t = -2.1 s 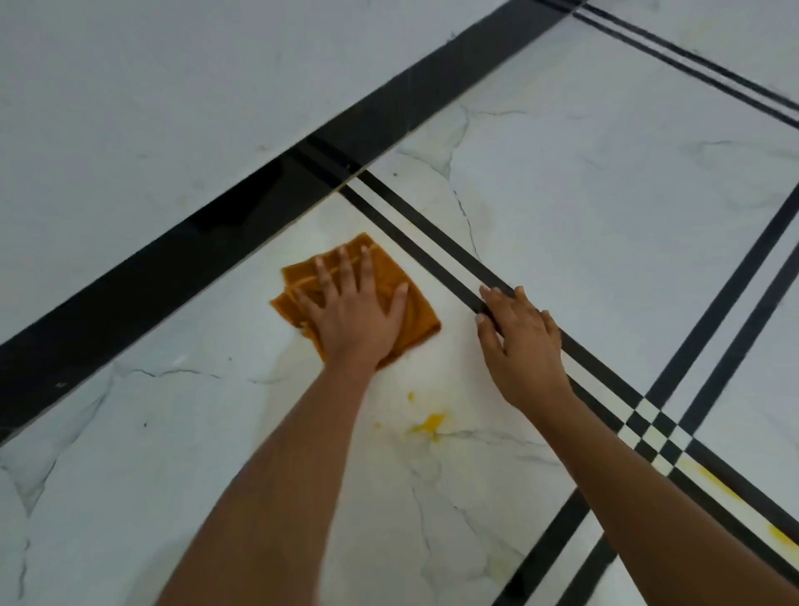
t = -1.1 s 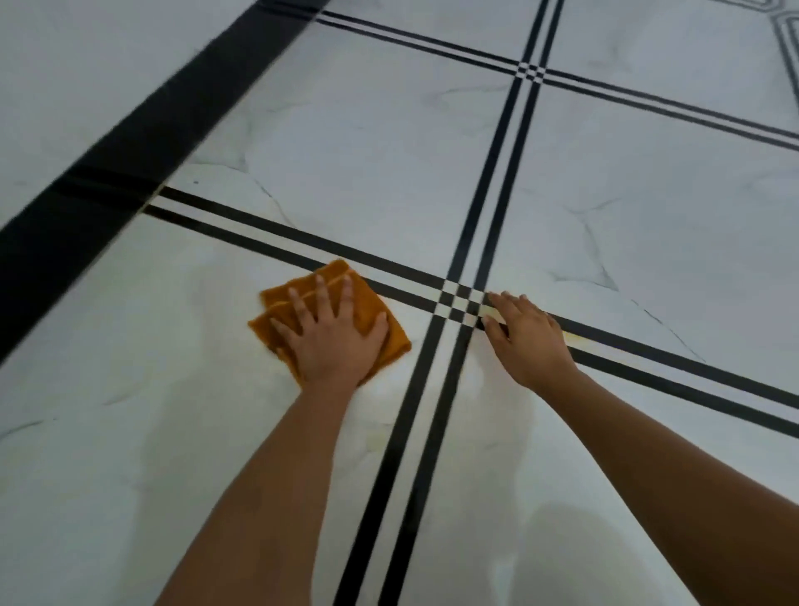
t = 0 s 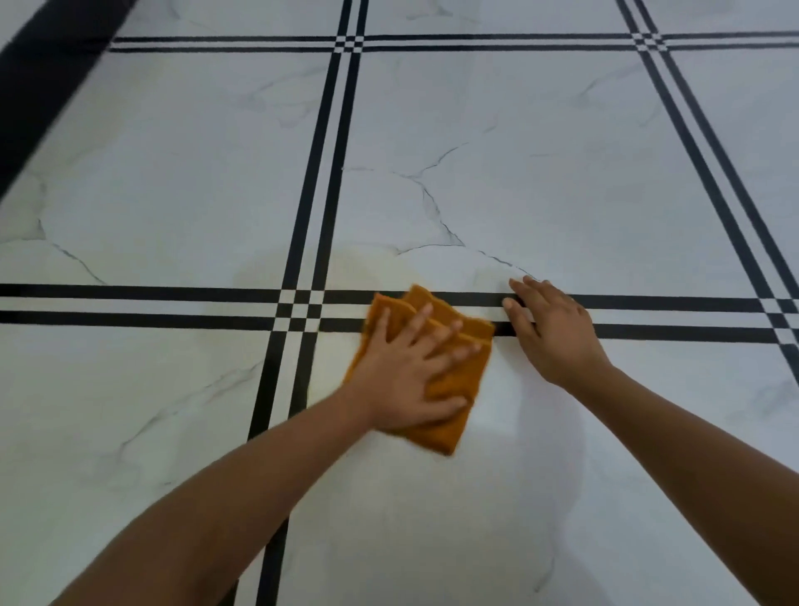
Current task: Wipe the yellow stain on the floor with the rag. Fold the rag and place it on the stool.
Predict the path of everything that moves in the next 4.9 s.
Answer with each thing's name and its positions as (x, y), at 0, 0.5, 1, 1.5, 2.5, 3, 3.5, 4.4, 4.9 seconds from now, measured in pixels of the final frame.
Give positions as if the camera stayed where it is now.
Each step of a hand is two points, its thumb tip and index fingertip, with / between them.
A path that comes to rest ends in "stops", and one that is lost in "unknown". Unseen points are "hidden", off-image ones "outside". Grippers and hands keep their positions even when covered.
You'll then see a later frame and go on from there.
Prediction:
orange rag: (421, 367) (335, 384) (132, 471) (242, 490) (395, 315) (503, 388) (517, 411) hidden hidden
left hand: (465, 391)/(476, 331) (389, 376)/(361, 317) (190, 418)/(129, 399) (307, 463)/(260, 406) (453, 306)/(415, 263) (556, 419)/(560, 352) (544, 373)/(524, 359) unknown
right hand: (510, 301)/(512, 278) (437, 352)/(435, 320) (311, 421)/(310, 379) (350, 403)/(352, 363) (562, 324)/(565, 292) (614, 358)/(607, 323) (671, 440)/(655, 403) unknown

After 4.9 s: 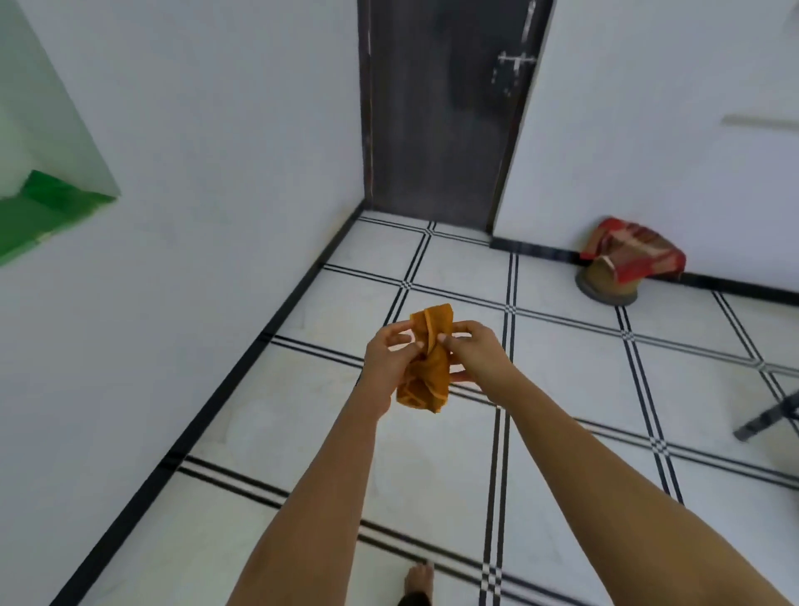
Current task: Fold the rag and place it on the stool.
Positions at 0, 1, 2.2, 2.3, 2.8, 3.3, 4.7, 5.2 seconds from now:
orange rag: (427, 359) (421, 235) (441, 330) (446, 330) (424, 326) (419, 336) (372, 327) (376, 297)
left hand: (424, 338)/(415, 322) (411, 210)/(395, 223) (411, 318)/(404, 313) (404, 319)/(380, 302) (400, 310)/(359, 282) (369, 275)/(362, 287) (359, 289)/(293, 315) (333, 278)/(325, 301)
right hand: (439, 331)/(441, 329) (399, 188)/(393, 200) (398, 270)/(359, 254) (402, 282)/(358, 268) (398, 277)/(399, 282) (396, 268)/(409, 279) (387, 281)/(348, 265) (366, 246)/(348, 243)

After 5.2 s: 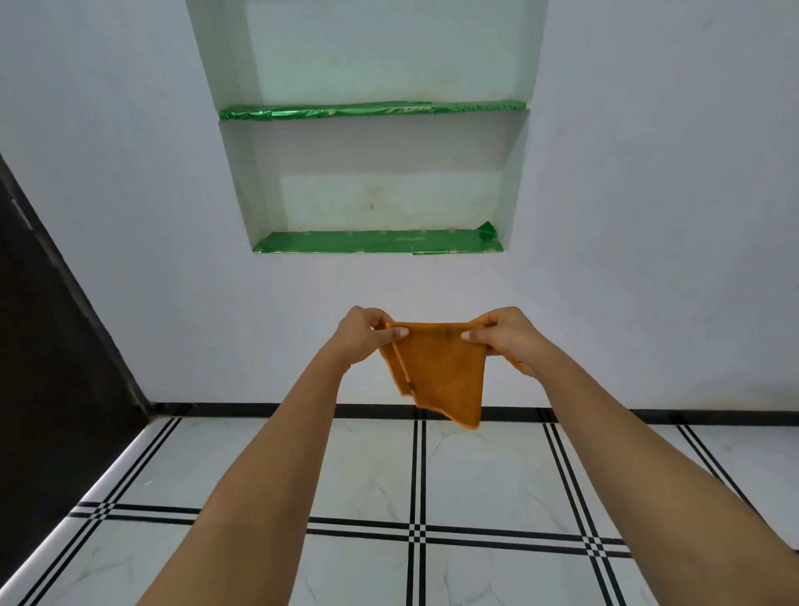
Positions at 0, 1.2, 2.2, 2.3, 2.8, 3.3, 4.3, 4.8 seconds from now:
orange rag: (437, 367) (430, 356) (422, 385) (427, 388) (473, 416) outside hidden hidden
left hand: (408, 324)/(396, 331) (403, 361)/(390, 333) (420, 353)/(415, 345) (418, 348)/(411, 338) (438, 379)/(438, 381) (749, 515)/(745, 526) unknown
right hand: (460, 331)/(466, 325) (443, 322)/(452, 317) (416, 374)/(424, 358) (418, 371)/(427, 358) (472, 394)/(484, 389) outside unknown

